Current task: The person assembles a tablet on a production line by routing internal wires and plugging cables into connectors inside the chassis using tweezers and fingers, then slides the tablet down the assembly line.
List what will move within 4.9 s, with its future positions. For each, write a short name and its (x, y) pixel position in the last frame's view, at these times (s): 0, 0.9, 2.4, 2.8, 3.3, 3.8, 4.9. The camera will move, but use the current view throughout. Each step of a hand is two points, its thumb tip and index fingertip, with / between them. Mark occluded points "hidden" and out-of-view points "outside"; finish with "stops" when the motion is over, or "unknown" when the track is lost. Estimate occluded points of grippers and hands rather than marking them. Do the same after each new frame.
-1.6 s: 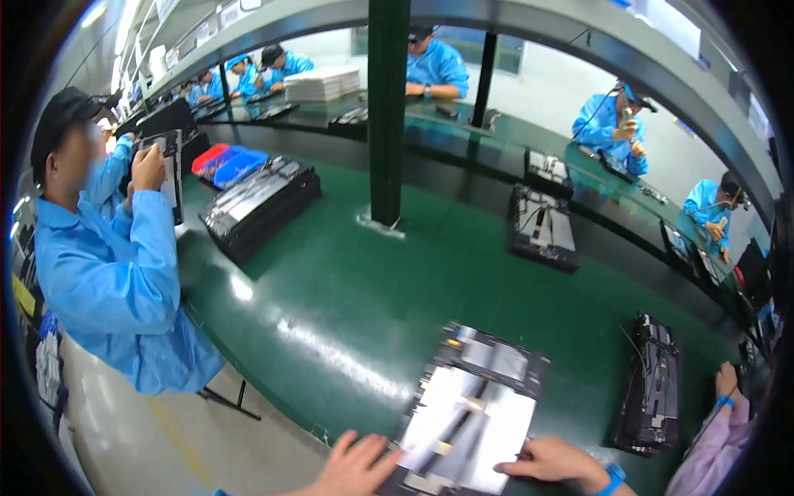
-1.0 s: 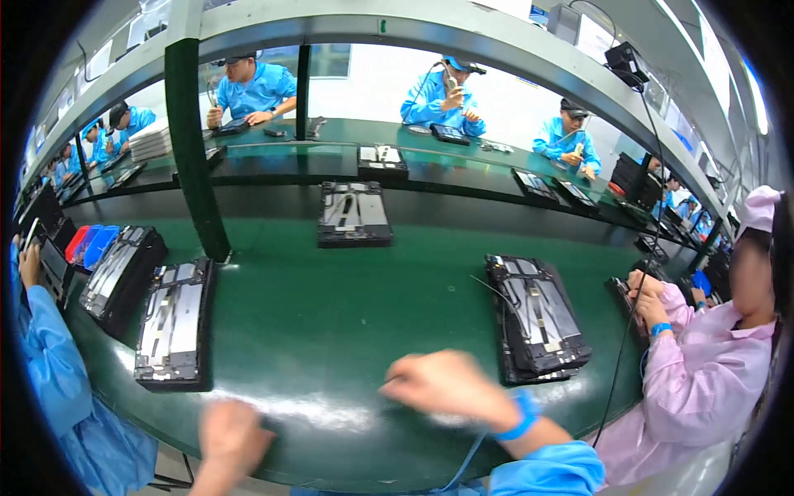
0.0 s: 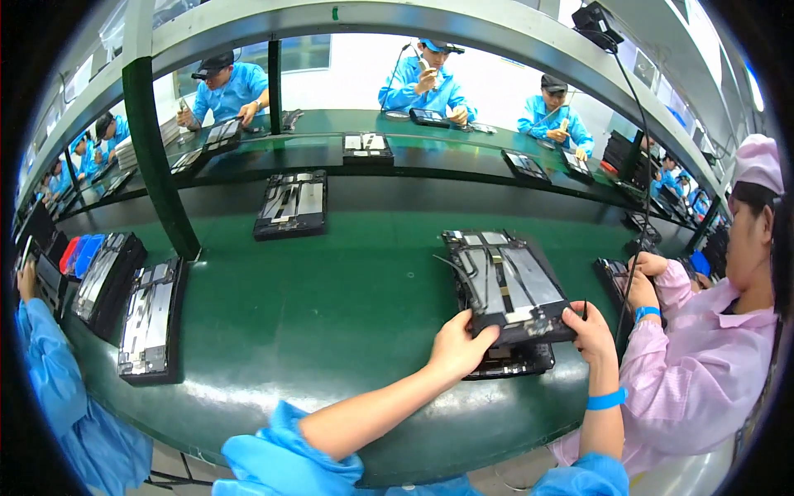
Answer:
open tablet chassis: (509, 285) (314, 398) (333, 420) (358, 420) (357, 417) stops
left hand: (496, 329)/(482, 319) outside/(263, 443) (300, 461)/(292, 431) (316, 387)/(312, 378) (319, 394)/(312, 387) stops
right hand: (561, 311)/(567, 309) (334, 338)/(347, 303) (349, 367)/(350, 357) (349, 368)/(348, 358) (343, 370)/(344, 362) (339, 370)/(340, 364) (348, 379)/(354, 373)

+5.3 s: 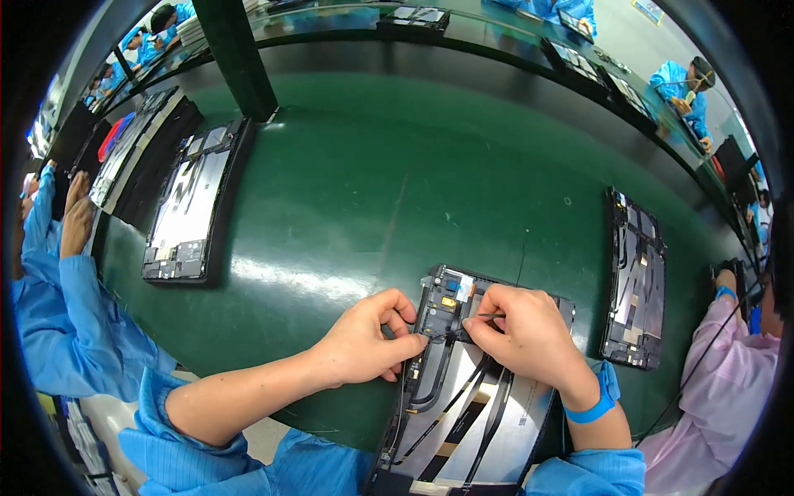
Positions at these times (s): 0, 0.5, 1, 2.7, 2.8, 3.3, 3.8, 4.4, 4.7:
open tablet chassis: (474, 384) (474, 383) (486, 382) (473, 398) (470, 397) (465, 398) (476, 403) (478, 384) (479, 385)
black tweezers: (491, 317) (478, 348) (468, 354) hidden hidden (538, 316) (529, 331) (536, 354) (541, 353)
thin black antenna wire: (519, 283) (510, 287) (510, 283) (507, 332) (506, 331) (500, 329) (514, 336) (523, 349) (521, 344)
left hand: (424, 345)/(410, 324) (426, 335)/(413, 264) (442, 328)/(501, 268) (477, 357)/(459, 320) (498, 385)/(456, 341) (488, 379)/(445, 344) (514, 388)/(496, 305) (505, 401)/(514, 355) (506, 397)/(516, 357)
right hand: (471, 326)/(486, 321) (472, 355)/(485, 351) (469, 360)/(481, 352) (534, 329)/(545, 331) (535, 326)/(547, 327) (530, 326)/(535, 325) (525, 337)/(534, 337) (525, 356)/(541, 355) (527, 354)/(542, 355)

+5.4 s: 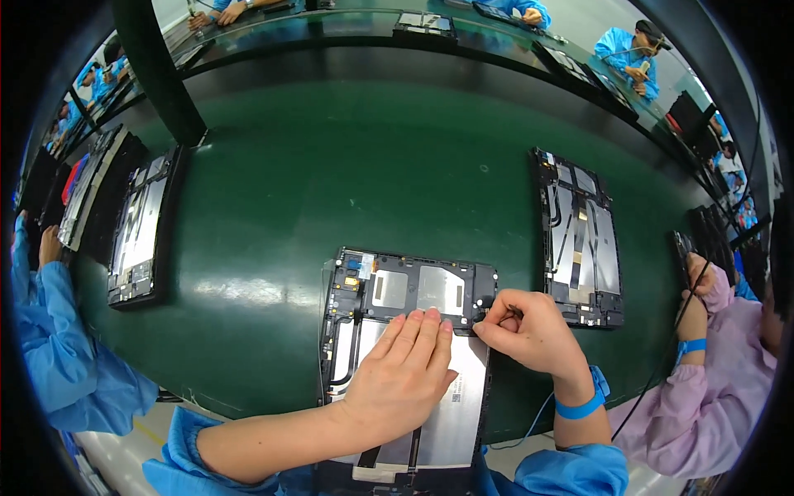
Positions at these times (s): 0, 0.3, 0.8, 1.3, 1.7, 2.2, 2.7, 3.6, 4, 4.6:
black tweezers: (509, 317) (509, 323) (506, 320) (499, 311) (520, 299) (489, 284) (532, 306) (454, 280) (492, 311) hidden
thin black antenna wire: (466, 327) (466, 332) (466, 332) (466, 329) (486, 315) (468, 307) (489, 334) (442, 297) (471, 320) (464, 328)
left hand: (444, 376)/(446, 330) (440, 379)/(452, 334) (439, 375)/(456, 337) (434, 372)/(455, 336) (447, 370)/(468, 323) (448, 371)/(463, 320) (445, 373)/(463, 327) (445, 372)/(463, 330) (449, 378)/(462, 328) (442, 382)/(455, 331)
right hand: (479, 329)/(492, 328) (479, 336)/(496, 335) (478, 335)/(498, 337) (477, 334)/(494, 335) (494, 312)/(507, 297) (484, 324)/(491, 310) (495, 331)/(504, 332) (438, 305)/(451, 286) (495, 318)/(512, 300) (482, 342)/(492, 338)

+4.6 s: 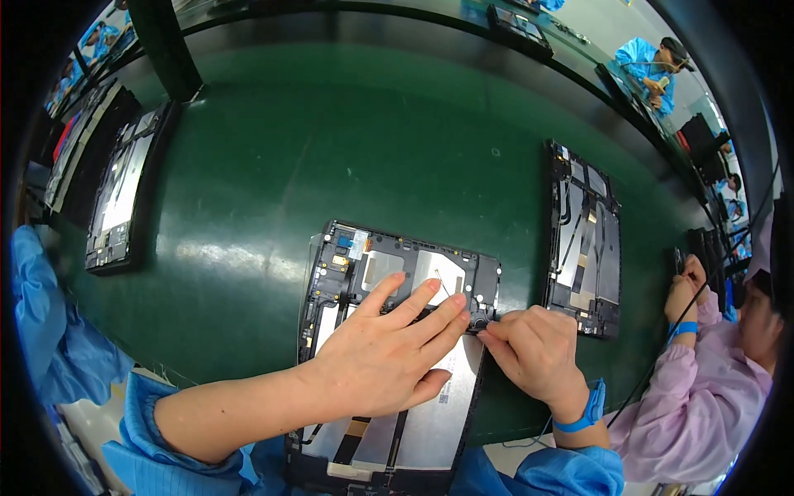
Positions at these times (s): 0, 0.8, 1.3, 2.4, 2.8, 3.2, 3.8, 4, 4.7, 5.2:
open tablet chassis: (397, 357) (394, 364) (398, 364) (393, 380) (366, 394) (373, 391) (378, 391) (383, 387) (385, 379) (374, 382)
black tweezers: hidden hidden hidden hidden hidden hidden (343, 373) (350, 354) (348, 346) (343, 349)
thin gray antenna wire: hidden hidden hidden (307, 310) (287, 327) (273, 349) (305, 369) (312, 370) (305, 390) (290, 392)
left hand: (442, 376)/(460, 322) (446, 368)/(460, 312) (449, 370)/(465, 314) (275, 353)/(262, 313) (308, 453)/(295, 423) (329, 447)/(315, 420) (326, 453)/(315, 423) (326, 452)/(315, 424) (353, 444)/(326, 390) (342, 448)/(316, 393)
right hand: (485, 336)/(498, 333) (493, 331)/(502, 341) (495, 334)/(506, 343) (421, 367)/(424, 356) (327, 388)/(321, 378) (341, 397)/(333, 390) (335, 390)/(335, 378) (336, 370)/(339, 357) (334, 373)/(338, 356) (329, 377)/(343, 359)

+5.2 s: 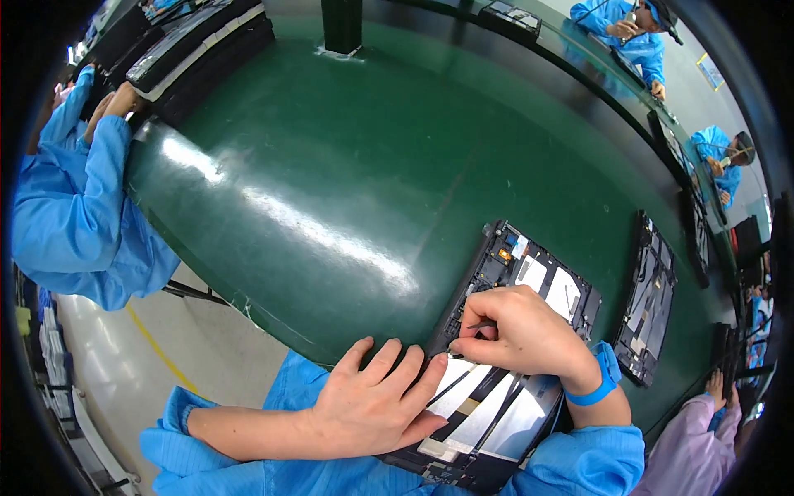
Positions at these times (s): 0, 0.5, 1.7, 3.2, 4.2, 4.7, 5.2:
open tablet chassis: (499, 360) (502, 356) (487, 355) (477, 347) (471, 347) (476, 350) (482, 348)
black tweezers: (481, 326) (498, 324) (489, 250) hidden hidden (504, 252) (501, 236)
thin gray antenna wire: (452, 351) (465, 332) (471, 276) (459, 300) (473, 265) (473, 268) (480, 265)
left hand: (438, 418)/(439, 361) (432, 420)/(439, 363) (459, 287)/(444, 269) unknown
right hand: (463, 348)/(475, 335) (472, 340)/(483, 328) (475, 272)/(481, 266) (464, 327)/(484, 319) (500, 273)/(510, 264) (484, 269)/(488, 257) (485, 263)/(499, 253)

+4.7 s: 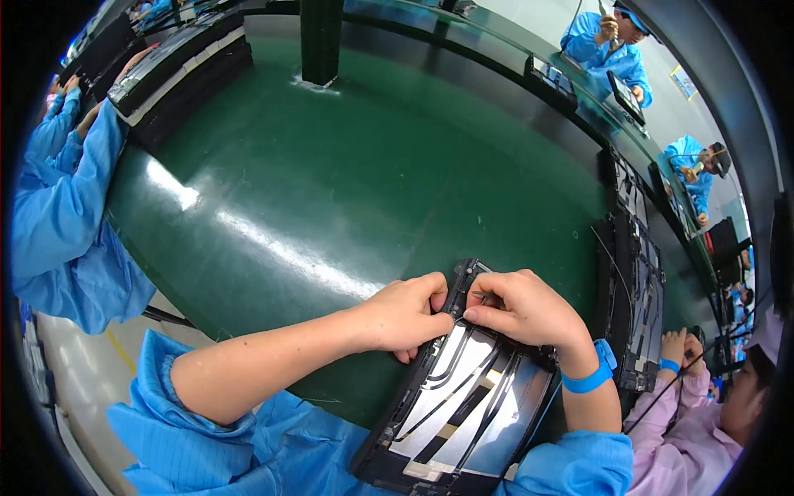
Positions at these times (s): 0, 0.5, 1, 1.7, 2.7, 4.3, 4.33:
open tablet chassis: (462, 384) (468, 382) (474, 380) (483, 371) (251, 148) stops
open tablet chassis: (636, 300) (636, 300) (636, 300) (636, 300) (636, 300) (460, 333) (461, 333)
black tweezers: (486, 298) (483, 281) (481, 274) hidden hidden hidden hidden
left hand: (452, 324)/(436, 311) (438, 349)/(451, 317) (427, 351)/(450, 320) (382, 485)/(371, 422) (535, 397)/(557, 359) (367, 441)/(366, 383) (368, 441)/(367, 383)
right hand: (468, 314)/(471, 301) (469, 307)/(481, 296) (470, 311)/(478, 299) (507, 444)/(516, 435) (661, 323)/(661, 328) (513, 259)/(524, 247) (513, 260)/(524, 248)

